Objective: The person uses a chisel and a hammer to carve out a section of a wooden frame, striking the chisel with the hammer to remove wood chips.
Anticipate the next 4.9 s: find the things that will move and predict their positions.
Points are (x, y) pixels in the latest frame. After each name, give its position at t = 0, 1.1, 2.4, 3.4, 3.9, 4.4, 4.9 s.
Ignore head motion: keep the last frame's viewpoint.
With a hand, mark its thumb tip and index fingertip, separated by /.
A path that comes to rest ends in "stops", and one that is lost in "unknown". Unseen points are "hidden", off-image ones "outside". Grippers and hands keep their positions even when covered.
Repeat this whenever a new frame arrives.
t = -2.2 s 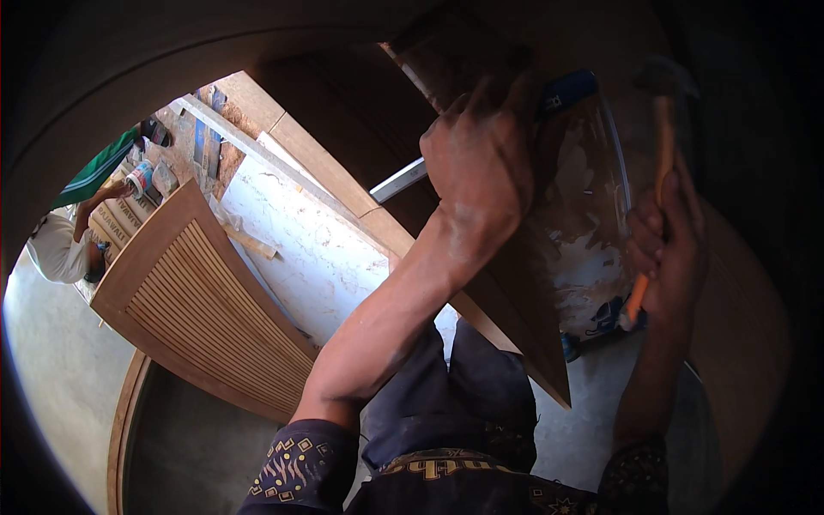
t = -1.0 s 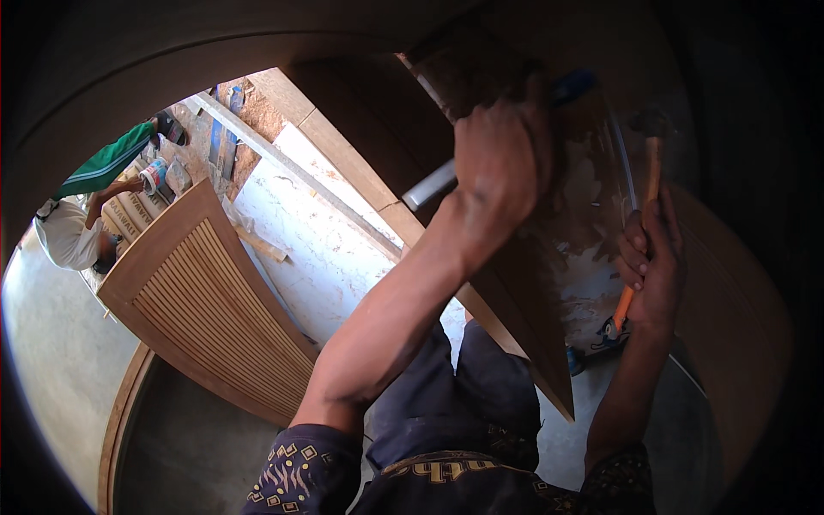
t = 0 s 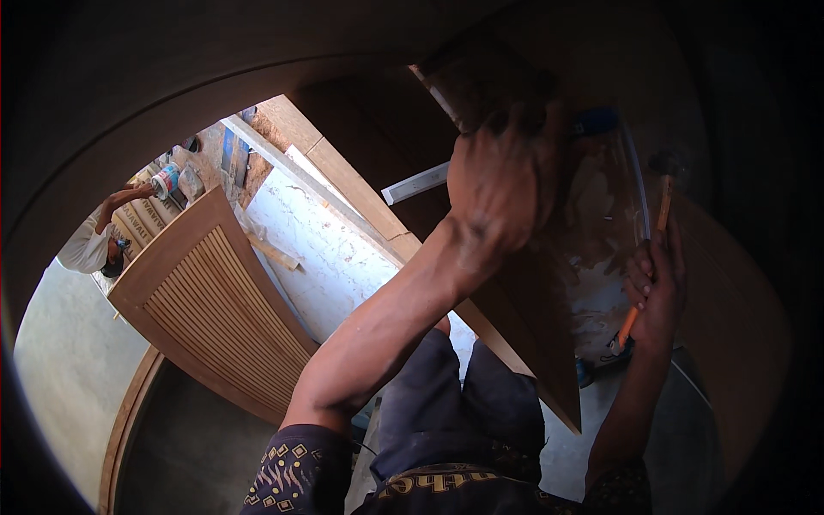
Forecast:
chisel with blue handle: (502, 157) (496, 141) (496, 133) (490, 129) (488, 128) (492, 123) (473, 116)
claw hammer with orange handle: (659, 238) (658, 227) (668, 194) (643, 185) (644, 180) (583, 107) (542, 113)
left hand: (574, 142)/(552, 111) (568, 119)/(537, 91) (566, 114)/(534, 91) (556, 106)/(531, 84) (550, 107)/(518, 78) (514, 130)/(498, 83) (416, 195)/(377, 210)
right hand: (657, 235)/(659, 210) (660, 219)/(658, 194) (674, 198)/(667, 164) (661, 182)/(657, 155) (648, 176)/(635, 146) (544, 69)/(555, 73) (512, 54)/(507, 73)

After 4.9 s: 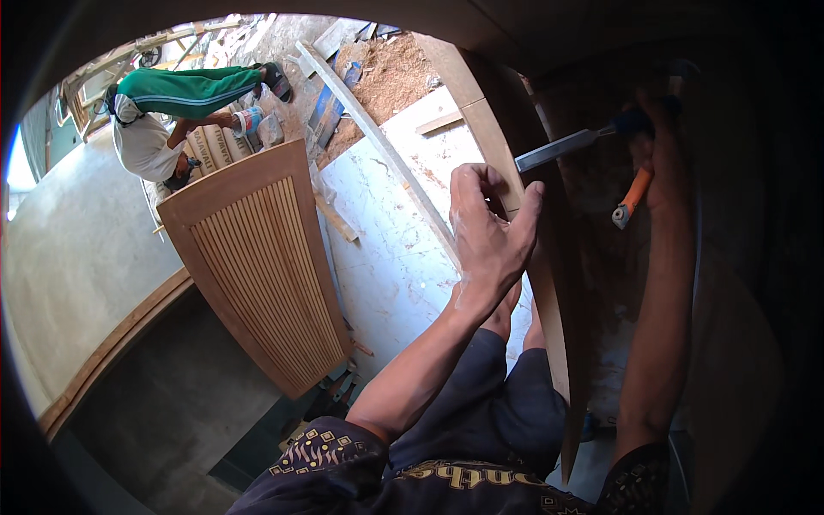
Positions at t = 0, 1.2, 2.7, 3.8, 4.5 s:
chisel with blue handle: (596, 134) (644, 210) (660, 201) (631, 180) (625, 181)
claw hammer with orange handle: (653, 148) (688, 269) (716, 234) (695, 192) (706, 206)
left hand: (538, 186)/(498, 187) (405, 178)/(418, 212) (554, 264)/(502, 213) (628, 190)/(656, 141) (615, 202)/(650, 139)
right hand: (640, 90)/(630, 105) (711, 212)/(691, 217) (724, 186)/(722, 201) (686, 140)/(691, 151) (718, 170)/(703, 176)

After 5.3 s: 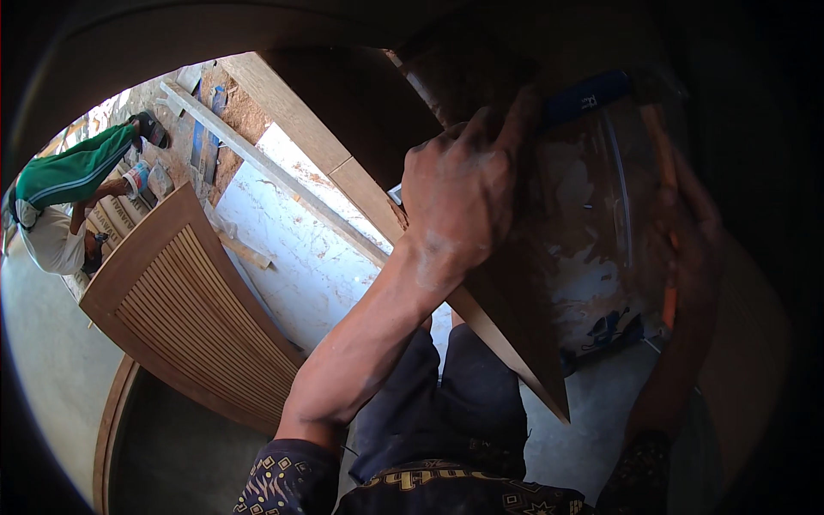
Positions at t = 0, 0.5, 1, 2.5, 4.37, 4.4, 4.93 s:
chisel with blue handle: (512, 136) (505, 137) (502, 138) (484, 115) (482, 104) stops
claw hammer with orange handle: (671, 196) (667, 197) (665, 197) (666, 195) (667, 182) (667, 182) (671, 175)
left hand: (497, 157)/(527, 84) (495, 142)/(523, 88) (496, 139)/(524, 86) (493, 120)/(498, 90) (475, 108)/(495, 59) (476, 109)/(494, 59) (473, 116)/(473, 107)
right hand: (678, 181)/(673, 148) (675, 175)/(667, 144) (669, 180)/(665, 146) (665, 176)/(663, 154) (664, 163)/(662, 141) (664, 162)/(661, 141) (671, 156)/(668, 132)

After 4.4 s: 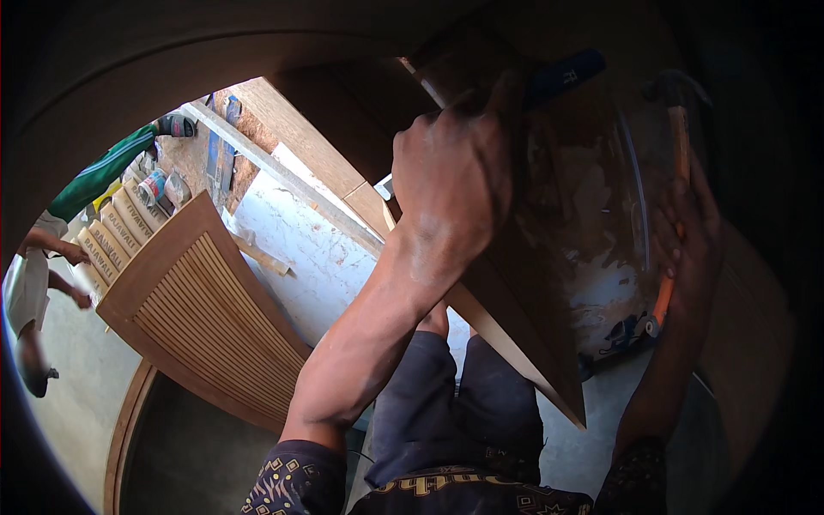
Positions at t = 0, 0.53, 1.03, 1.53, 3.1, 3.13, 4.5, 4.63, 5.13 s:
chisel with blue handle: (492, 124) (490, 122) (494, 121) (485, 129) (534, 156) (534, 147) (512, 123) (513, 121) (509, 111)
claw hammer with orange handle: (681, 196) (686, 189) (692, 152) (670, 180) (694, 274) (696, 271) (716, 242) (719, 239) (723, 229)
left hand: (486, 128)/(503, 75) (483, 135)/(484, 126) (480, 136)/(489, 106) (472, 140)/(492, 76) (551, 173)/(566, 116) (546, 162)/(565, 107) (548, 125)/(528, 76) (548, 121)/(530, 79) (551, 113)/(520, 73)
right hand: (679, 177)/(676, 152) (685, 170)/(683, 142) (683, 126)/(673, 103) (668, 153)/(653, 123) (695, 258)/(701, 224) (697, 259)/(703, 224) (720, 226)/(725, 183) (720, 222)/(724, 177) (738, 202)/(727, 157)

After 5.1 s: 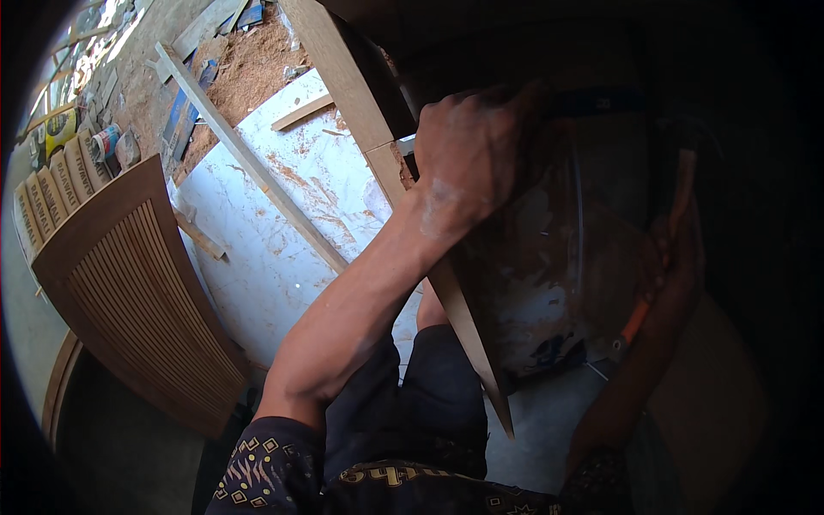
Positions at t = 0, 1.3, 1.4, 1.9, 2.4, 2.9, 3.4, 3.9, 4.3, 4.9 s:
chisel with blue handle: (521, 117) (511, 111) (509, 112) (505, 105) (505, 108) (498, 109) (500, 112) (492, 110) (469, 97) (536, 156)
claw hammer with orange handle: (669, 232) (676, 185) (656, 191) (661, 180) (667, 185) (650, 185) (643, 189) (557, 152) (529, 120) (599, 187)
left hand: (554, 126)/(536, 92) (522, 112)/(522, 83) (504, 112)/(521, 80) (492, 102)/(510, 74) (490, 105)/(509, 78) (482, 108)/(496, 82) (480, 105)/(498, 78) (416, 163)/(392, 103) (390, 166)/(393, 152) (496, 203)/(503, 142)
right hand: (684, 209)/(677, 182) (669, 174)/(669, 142) (662, 172)/(663, 143) (655, 164)/(652, 133) (654, 169)/(649, 138) (654, 166)/(652, 136) (637, 177)/(629, 152) (555, 68)/(543, 70) (516, 61)/(494, 70) (613, 124)/(612, 126)

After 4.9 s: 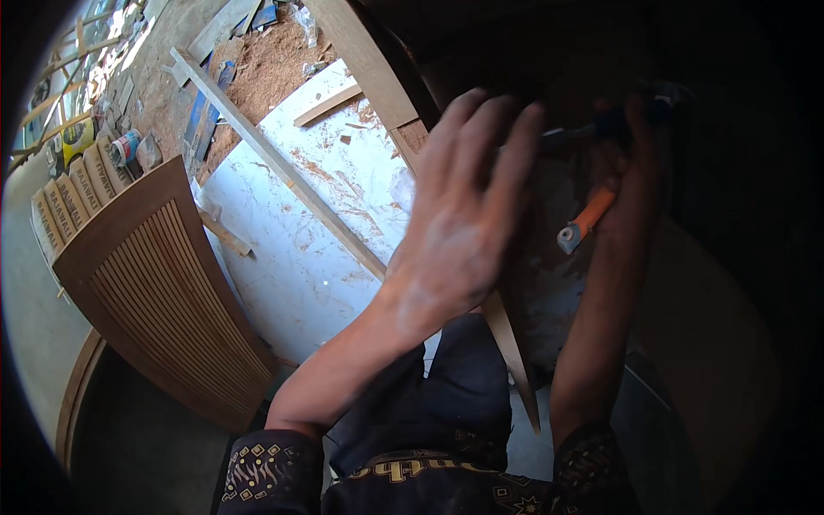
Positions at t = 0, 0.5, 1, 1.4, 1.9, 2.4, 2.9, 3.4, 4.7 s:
chisel with blue handle: (560, 138) (562, 123) (548, 123) (546, 123) (541, 125) (519, 109) (520, 98) (518, 93) (511, 91)
claw hammer with orange handle: (623, 167) (647, 176) (674, 194) (689, 202) (695, 214) (706, 223) (693, 208) (695, 178) (668, 170)
left hand: (524, 183)/(527, 120) (558, 145)/(582, 94) (547, 133)/(565, 96) (539, 137)/(569, 92) (543, 137)/(560, 101) (515, 117)/(552, 73) (506, 108)/(542, 60) (510, 104)/(535, 62) (502, 104)/(523, 60)
right hand: (632, 104)/(632, 106) (653, 110)/(639, 116) (690, 154)/(666, 145) (715, 169)/(682, 145) (721, 183)/(690, 156) (742, 195)/(700, 153) (695, 166)/(678, 138) (687, 149)/(684, 115) (674, 144)/(665, 115)

